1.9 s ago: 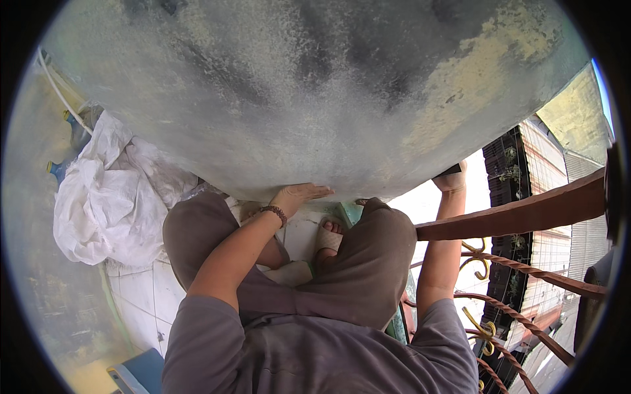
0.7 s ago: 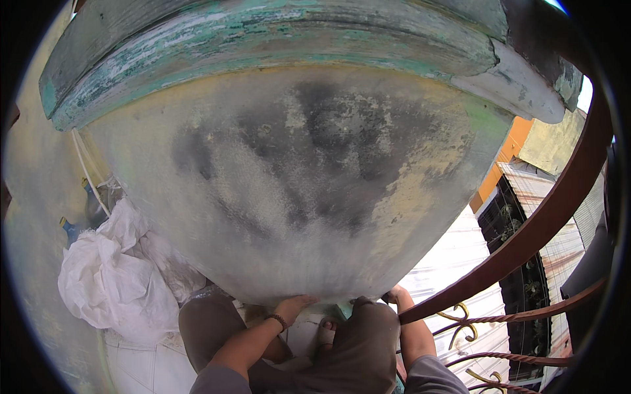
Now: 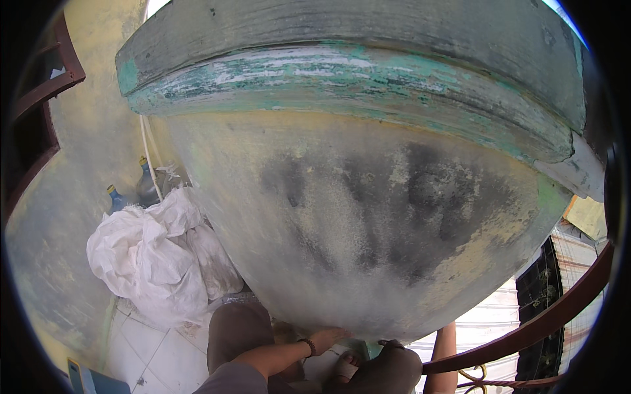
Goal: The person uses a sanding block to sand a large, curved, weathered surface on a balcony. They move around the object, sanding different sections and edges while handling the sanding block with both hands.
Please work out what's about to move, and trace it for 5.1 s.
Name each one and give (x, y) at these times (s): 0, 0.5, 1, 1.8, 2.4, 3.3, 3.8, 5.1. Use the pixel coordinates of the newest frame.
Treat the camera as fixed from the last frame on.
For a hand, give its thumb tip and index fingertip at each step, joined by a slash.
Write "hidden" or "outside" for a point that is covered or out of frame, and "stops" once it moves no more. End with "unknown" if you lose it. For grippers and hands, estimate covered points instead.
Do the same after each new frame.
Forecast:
dark gray folded sandpaper sheet: hidden hidden hidden hidden hidden (438, 326) (480, 354) outside
left hand: (330, 343)/(350, 334) (334, 342)/(350, 333) (333, 344)/(351, 335) (332, 345)/(351, 337) (325, 343)/(346, 336) (350, 356)/(356, 342) (392, 344)/(391, 322) (366, 376)/(370, 357)

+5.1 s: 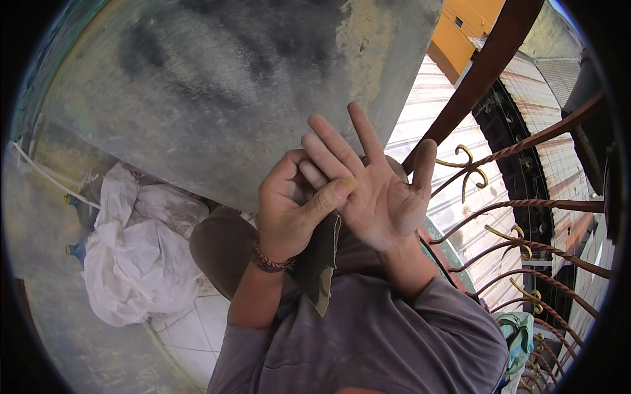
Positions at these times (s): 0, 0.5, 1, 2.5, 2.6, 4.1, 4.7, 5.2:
dark gray folded sandpaper sheet: (320, 258) (307, 252) (308, 260) (299, 247) (299, 247) (300, 235) (294, 239) (281, 243)
left hand: (338, 182)/(330, 164) (295, 156)/(315, 173) (323, 179)/(318, 173) (309, 168)/(313, 173) (308, 168)/(313, 174) (301, 158)/(308, 171) (289, 159)/(300, 175) (281, 169)/(289, 174)

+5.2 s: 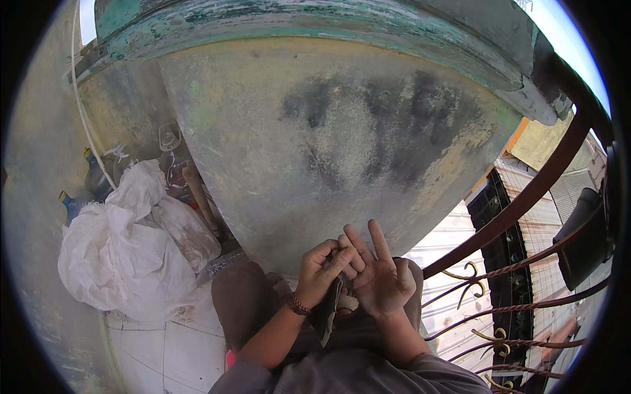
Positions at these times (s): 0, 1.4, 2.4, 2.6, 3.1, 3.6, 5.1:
dark gray folded sandpaper sheet: (326, 309) (329, 310) (320, 312) (318, 313) (328, 312) (321, 291) (409, 253)
left hand: (349, 250)/(351, 256) (348, 250)/(340, 260) (332, 237)/(340, 259) (328, 236)/(337, 255) (344, 249)/(344, 257) (295, 233)/(311, 248) (316, 273)/(337, 265)

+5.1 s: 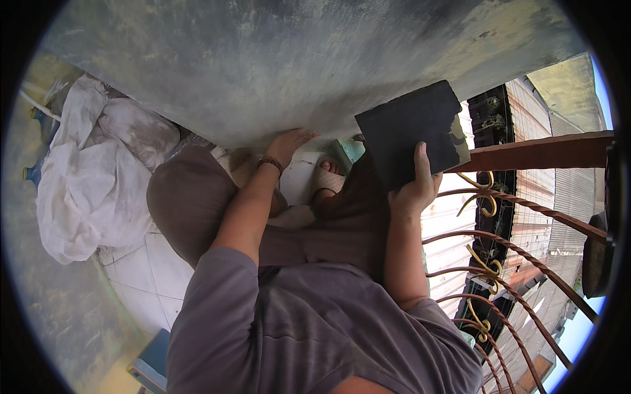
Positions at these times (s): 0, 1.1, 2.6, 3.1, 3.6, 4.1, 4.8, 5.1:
dark gray folded sandpaper sheet: (412, 134) (410, 123) (399, 133) (396, 128) (402, 126) hidden hidden hidden
right hand: (421, 144)/(423, 135) (416, 136)/(412, 123) (419, 146)/(412, 121) (414, 142)/(410, 122) (415, 143)/(416, 124) unknown

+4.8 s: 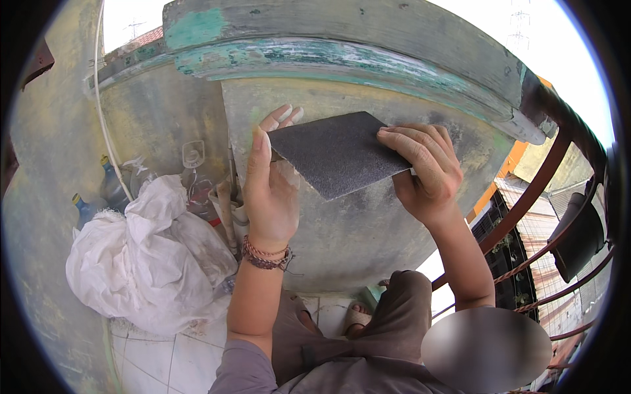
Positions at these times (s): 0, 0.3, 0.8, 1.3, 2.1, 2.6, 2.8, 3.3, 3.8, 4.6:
dark gray folded sandpaper sheet: (337, 153) (353, 118) (339, 152) (320, 174) (317, 188) (310, 129) (299, 119) (301, 122) (312, 120) (318, 120)
left hand: (256, 134)/(287, 107) (319, 153)/(310, 134) (306, 169)/(299, 158) (310, 208)/(301, 189) (305, 181)/(285, 142) (290, 94)/(274, 87) (262, 83)/(259, 82) (264, 77)/(261, 70) (270, 75)/(269, 67) (279, 75)/(273, 65)
right hand: (394, 151)/(388, 131) (390, 143)/(398, 119) (389, 161)/(402, 128) (339, 219)/(372, 149) (338, 218)/(337, 171) (349, 105)/(355, 93) (341, 98)/(341, 95) (342, 95)/(341, 96) (356, 94)/(353, 98) (367, 93)/(361, 95)

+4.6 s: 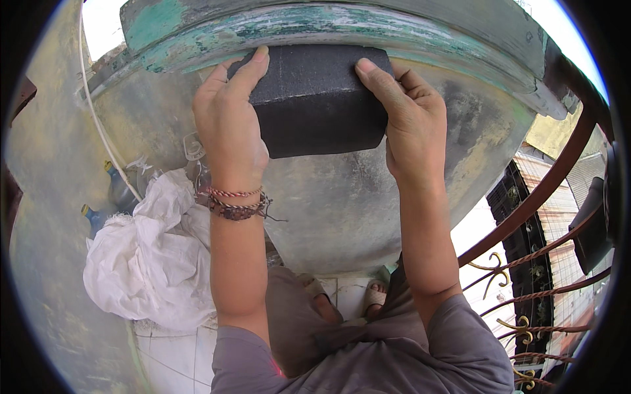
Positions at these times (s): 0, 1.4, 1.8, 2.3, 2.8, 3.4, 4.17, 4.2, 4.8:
dark gray folded sandpaper sheet: (314, 99) (209, 146) (349, 239) (357, 263) (321, 267) (266, 323) (224, 337) (218, 334) (214, 281)
left hand: (259, 54)/(254, 43) (148, 113)/(168, 107) (270, 134)/(233, 124) (413, 90)/(324, 49) (261, 170)/(218, 155) (268, 337)/(223, 317) (208, 339)/(202, 332) (199, 338)/(194, 331) (198, 288)/(198, 281)
right hand: (368, 63)/(362, 66) (225, 110)/(240, 108) (373, 228)/(372, 214) (375, 251)/(373, 242) (343, 243)/(334, 238) (273, 302)/(257, 271) (242, 235)/(243, 203) (238, 170)/(244, 133) outside

